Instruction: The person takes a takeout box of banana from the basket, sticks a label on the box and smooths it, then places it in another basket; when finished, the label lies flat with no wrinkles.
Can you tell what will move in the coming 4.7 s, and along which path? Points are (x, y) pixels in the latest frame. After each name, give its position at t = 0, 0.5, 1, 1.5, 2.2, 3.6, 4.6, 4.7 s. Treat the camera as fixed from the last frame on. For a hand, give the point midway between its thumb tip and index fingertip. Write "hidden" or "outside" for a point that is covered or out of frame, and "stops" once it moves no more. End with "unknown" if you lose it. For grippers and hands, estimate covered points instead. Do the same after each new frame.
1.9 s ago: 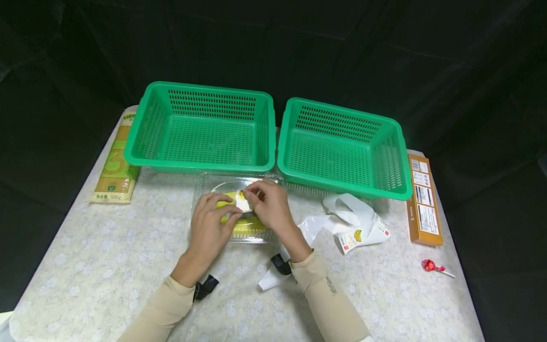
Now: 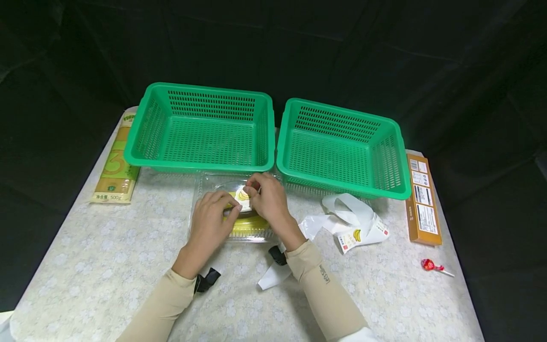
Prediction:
right hand: (257, 188) (257, 188) (257, 195) (253, 200) (254, 202) (258, 205) (285, 198) (288, 195)

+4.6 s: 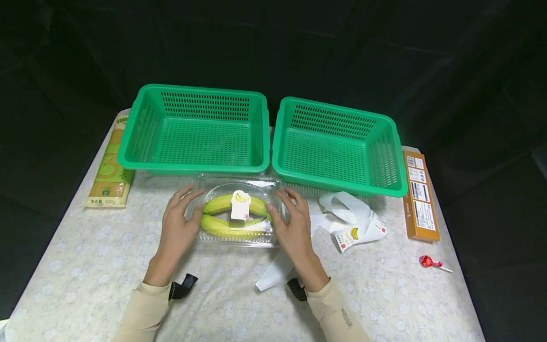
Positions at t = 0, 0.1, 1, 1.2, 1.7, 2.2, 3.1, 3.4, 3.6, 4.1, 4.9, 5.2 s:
clear plastic box of bananas: (237, 212) (236, 212) (236, 213) (236, 215) (235, 215) (235, 215) (238, 211) (241, 203) (242, 202) (241, 201) (242, 194) (242, 192)
white banana label sticker: (240, 205) (241, 206) (241, 206) (241, 208) (238, 209) (239, 208) (241, 205) (243, 198) (244, 196) (244, 196) (248, 190) (248, 188)
right hand: (281, 198) (284, 195) (287, 194) (287, 195) (285, 196) (287, 196) (293, 195) (298, 190) (298, 188) (299, 188) (301, 179) (301, 178)

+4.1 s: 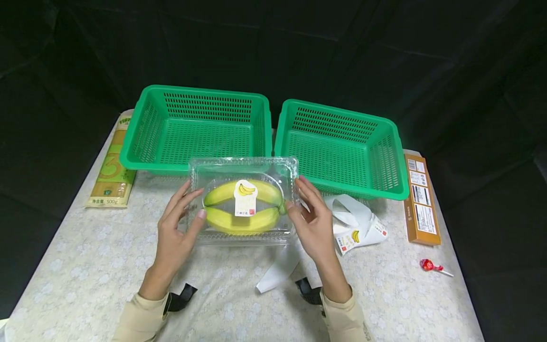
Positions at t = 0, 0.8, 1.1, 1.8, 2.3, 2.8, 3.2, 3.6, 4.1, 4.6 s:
clear plastic box of bananas: (243, 202) (243, 195) (244, 194) (250, 190) (250, 183) (253, 180) (253, 178) (254, 173) (254, 171) (260, 162)
white banana label sticker: (245, 198) (249, 191) (250, 190) (256, 187) (255, 178) (257, 176) (258, 173) (260, 168) (260, 166) (265, 155)
left hand: (216, 200) (221, 198) (222, 197) (234, 206) (231, 199) (235, 200) (234, 198) (234, 194) (233, 193) (235, 182)
right hand: (300, 190) (302, 181) (303, 180) (308, 176) (311, 175) (311, 175) (314, 174) (313, 175) (314, 174) (316, 172)

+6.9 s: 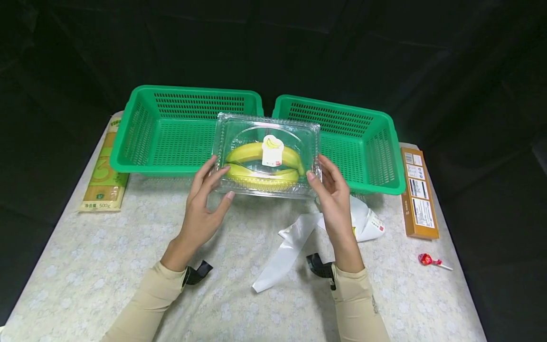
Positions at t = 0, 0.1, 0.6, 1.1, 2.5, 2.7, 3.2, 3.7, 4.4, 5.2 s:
clear plastic box of bananas: (266, 158) (266, 158) (280, 155) (282, 155) (304, 147) (307, 147) (315, 141) (318, 149) (318, 150) (316, 154)
white banana label sticker: (273, 151) (272, 151) (286, 149) (289, 149) (310, 140) (314, 138) (322, 132) (325, 140) (325, 142) (323, 147)
left hand: (243, 181) (243, 181) (258, 179) (261, 177) (282, 162) (285, 161) (291, 151) (297, 157) (299, 160) (301, 169)
right hand: (322, 165) (323, 165) (336, 163) (338, 164) (358, 156) (361, 155) (367, 148) (366, 152) (365, 154) (351, 159)

